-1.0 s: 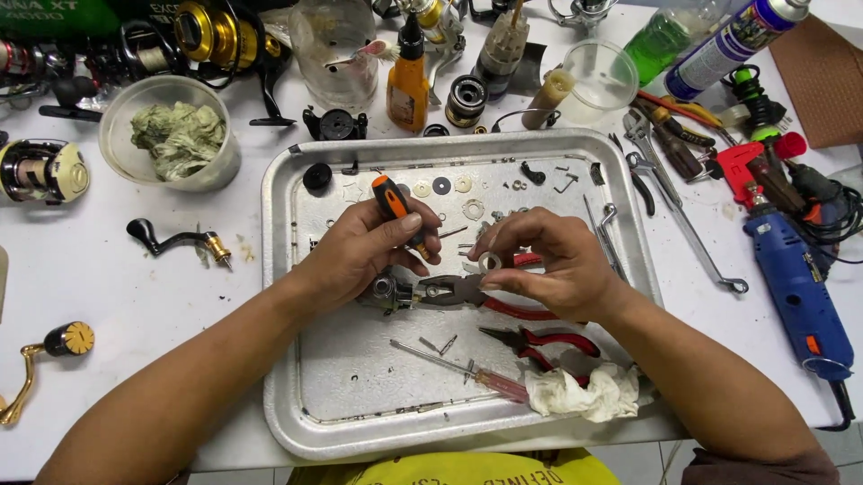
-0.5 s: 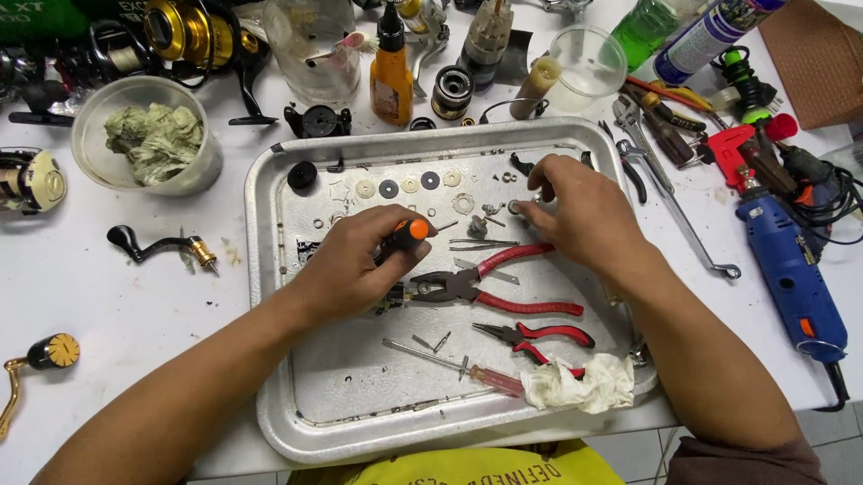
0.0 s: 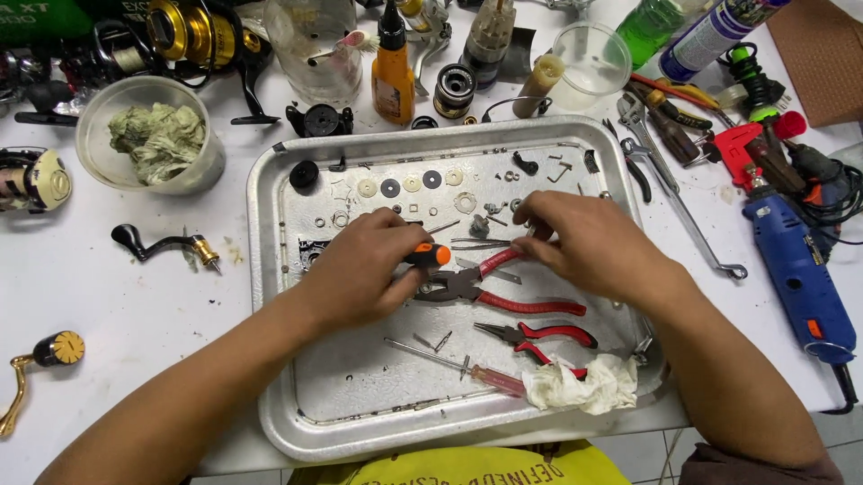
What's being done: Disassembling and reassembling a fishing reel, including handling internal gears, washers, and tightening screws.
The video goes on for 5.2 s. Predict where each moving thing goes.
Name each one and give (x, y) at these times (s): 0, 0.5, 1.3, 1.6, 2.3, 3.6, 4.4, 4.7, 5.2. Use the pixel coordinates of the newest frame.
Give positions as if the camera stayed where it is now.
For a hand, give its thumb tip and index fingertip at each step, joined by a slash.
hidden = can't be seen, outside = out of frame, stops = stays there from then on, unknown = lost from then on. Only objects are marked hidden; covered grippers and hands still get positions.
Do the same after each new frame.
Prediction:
orange and black screwdriver: (423, 255) (437, 283) (375, 199) (359, 231) (367, 251) (258, 241) (349, 271) (339, 259) (330, 247)
fishing reel body: (402, 280) (405, 268) (373, 285) (375, 288) (380, 278) (282, 281) (343, 301) (360, 288) (383, 287)
left hand: (421, 272)/(426, 256) (432, 297)/(434, 284) (382, 216)/(393, 191) (362, 253)/(362, 226) (378, 268)/(361, 259) (293, 268)/(291, 272) (342, 289)/(340, 289) (362, 277)/(366, 281) (374, 259)/(387, 259)
right hand: (522, 241)/(522, 222) (536, 248)/(535, 229) (481, 256)/(486, 232) (466, 245)/(470, 225) (453, 245)/(458, 231) (369, 284)/(361, 264) (445, 251)/(444, 239) (437, 255)/(431, 245) (429, 296)/(418, 272)

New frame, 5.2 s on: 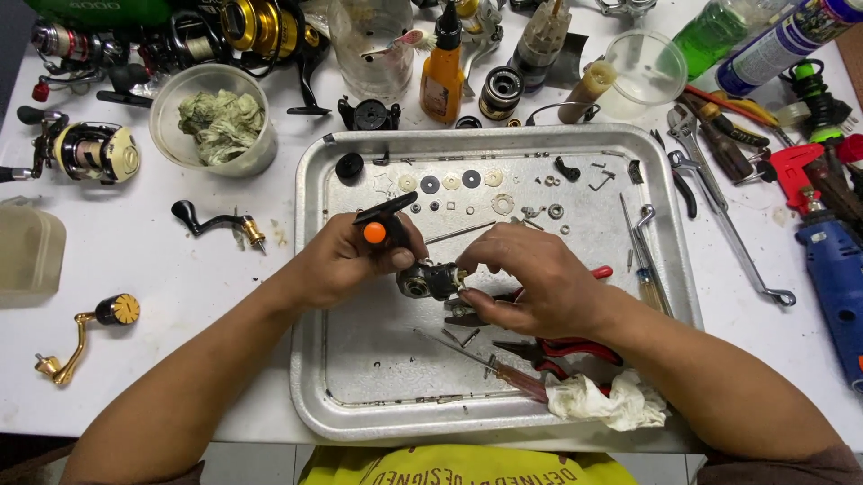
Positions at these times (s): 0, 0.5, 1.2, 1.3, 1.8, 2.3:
orange and black screwdriver: (376, 234) (401, 228) (348, 188) (349, 188) (349, 186) (342, 180)
fishing reel body: (423, 278) (425, 275) (384, 236) (386, 239) (385, 237) (381, 233)
large red-handled combination pliers: (492, 311) (492, 311) (495, 310) (496, 310) (502, 310) (710, 233)
left hand: (416, 250)/(429, 251) (434, 258)/(445, 227) (382, 201)/(388, 184) stops
right hand: (466, 291)/(458, 266) (455, 292)/(450, 266) (508, 330)/(508, 299) (524, 336)/(531, 313) (536, 345)/(542, 327) (704, 266)/(694, 246)

